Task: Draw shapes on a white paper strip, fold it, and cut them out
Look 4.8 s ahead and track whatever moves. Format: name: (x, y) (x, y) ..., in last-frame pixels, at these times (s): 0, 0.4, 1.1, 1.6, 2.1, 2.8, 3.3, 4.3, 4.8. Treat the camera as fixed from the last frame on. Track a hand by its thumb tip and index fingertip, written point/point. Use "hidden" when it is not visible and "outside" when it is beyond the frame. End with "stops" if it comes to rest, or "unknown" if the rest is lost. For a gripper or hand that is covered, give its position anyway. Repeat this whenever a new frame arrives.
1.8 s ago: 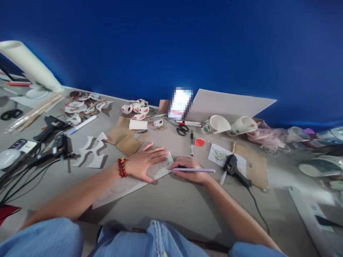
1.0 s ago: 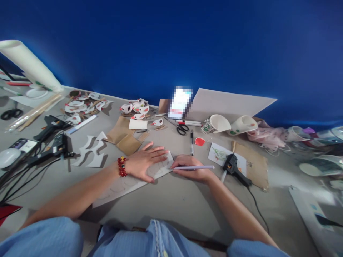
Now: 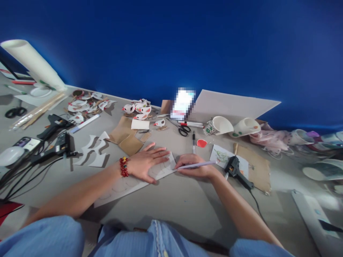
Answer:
right hand: (180, 171)/(176, 170) (179, 171)/(176, 171) (180, 171)/(176, 169) (181, 171)/(177, 169) (183, 169)/(179, 169) (179, 158)/(179, 157) (176, 159)/(175, 160) (173, 159)/(172, 157) (174, 158)/(172, 157)

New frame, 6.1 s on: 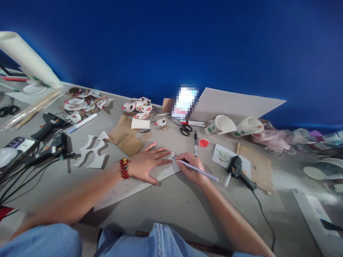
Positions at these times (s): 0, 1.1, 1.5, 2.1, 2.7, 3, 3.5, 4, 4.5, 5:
lavender pen-shaped tool: (197, 169) (196, 178) (195, 180) (195, 183) (196, 185) (197, 186) (199, 186) (200, 181) (201, 183) (202, 184)
right hand: (178, 161)/(176, 161) (178, 164)/(177, 166) (179, 165)/(177, 168) (180, 167)/(178, 170) (180, 168)/(178, 172) (180, 169)/(178, 172) (180, 170)/(179, 173) (181, 170)/(180, 171) (181, 172)/(180, 172) (183, 173)/(181, 173)

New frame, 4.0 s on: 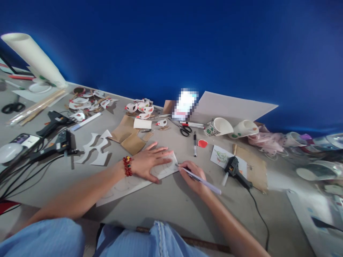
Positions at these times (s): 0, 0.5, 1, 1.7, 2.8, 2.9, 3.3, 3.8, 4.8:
long white paper strip: (138, 182) (138, 182) (138, 182) (138, 182) (138, 182) (138, 181) (141, 181) (147, 183) (153, 192)
lavender pen-shaped tool: (199, 179) (200, 181) (201, 181) (202, 180) (210, 180) (208, 180) (194, 180) (202, 169) (204, 176)
right hand: (181, 168)/(180, 170) (181, 170)/(180, 170) (182, 171)/(181, 171) (184, 171)/(183, 173) (191, 168)/(189, 162) (190, 166)/(186, 160) (184, 167)/(180, 158) (188, 158)/(188, 148) (192, 160)/(188, 151)

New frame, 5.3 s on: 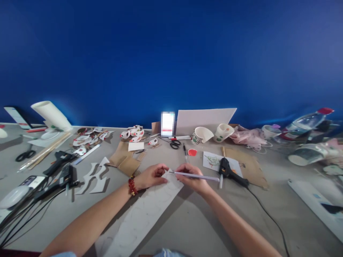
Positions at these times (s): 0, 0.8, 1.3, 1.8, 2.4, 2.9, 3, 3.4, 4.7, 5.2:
long white paper strip: (144, 212) (145, 213) (145, 215) stops
lavender pen-shaped tool: (195, 176) (194, 174) (193, 172) (194, 173) (193, 176) (192, 178) (192, 178) (191, 179) (192, 181) (208, 168)
left hand: (169, 183)/(170, 172) (171, 184)/(174, 177) (171, 184)/(175, 177) (171, 184)/(175, 177) (171, 188)/(176, 183) (171, 189)/(175, 185) (171, 189)/(175, 185) (172, 190)/(174, 187) (172, 191)/(173, 188) (171, 188)/(175, 181)
right hand: (177, 175)/(177, 174) (178, 177)/(177, 176) (177, 178)/(177, 178) (177, 179)/(176, 179) (179, 183)/(174, 183) (178, 184)/(174, 184) (178, 184)/(174, 185) (178, 185)/(175, 186) (178, 186)/(176, 188) (186, 175)/(186, 175)

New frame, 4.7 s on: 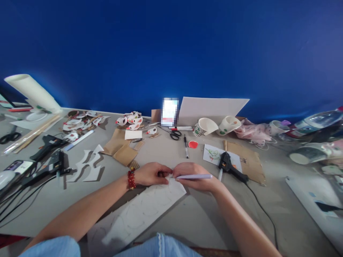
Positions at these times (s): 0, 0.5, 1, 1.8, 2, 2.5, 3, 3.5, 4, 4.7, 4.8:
long white paper strip: (140, 210) (141, 207) (140, 203) (139, 203) (139, 203) (138, 204) (138, 204) (138, 205) (138, 205) (141, 202) (141, 202)
lavender pen-shaped tool: (192, 176) (213, 165) (197, 169) (196, 170) (196, 170) (195, 172) (194, 173) (193, 174) (194, 174) (200, 172) (198, 171)
left hand: (170, 184)/(171, 180) (169, 180)/(173, 173) (168, 170)/(170, 164) (169, 170)/(170, 165) (169, 170)/(170, 166) (169, 172)/(170, 166) (169, 172)/(170, 166) (169, 174)/(170, 168) (170, 175)/(170, 168) (169, 167)/(169, 162) (169, 166)/(169, 162)
right hand: (178, 180)/(174, 181) (187, 170)/(187, 169) (178, 167)/(177, 167) (178, 169)/(176, 169) (177, 169)/(176, 169) (178, 170)/(175, 170) (176, 170)/(175, 171) (175, 170)/(175, 172) (177, 171)/(177, 173) (181, 167)/(180, 167) (179, 167)/(178, 167)

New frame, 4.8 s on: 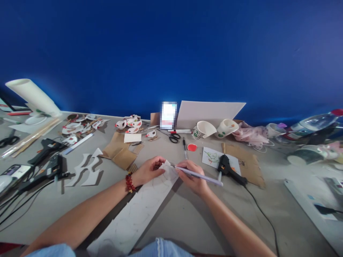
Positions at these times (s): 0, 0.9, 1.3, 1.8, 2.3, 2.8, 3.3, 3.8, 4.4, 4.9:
lavender pen-shaped tool: (197, 175) (195, 175) (194, 174) (192, 174) (191, 175) (203, 176) (195, 176) (193, 177) (189, 177) (195, 177)

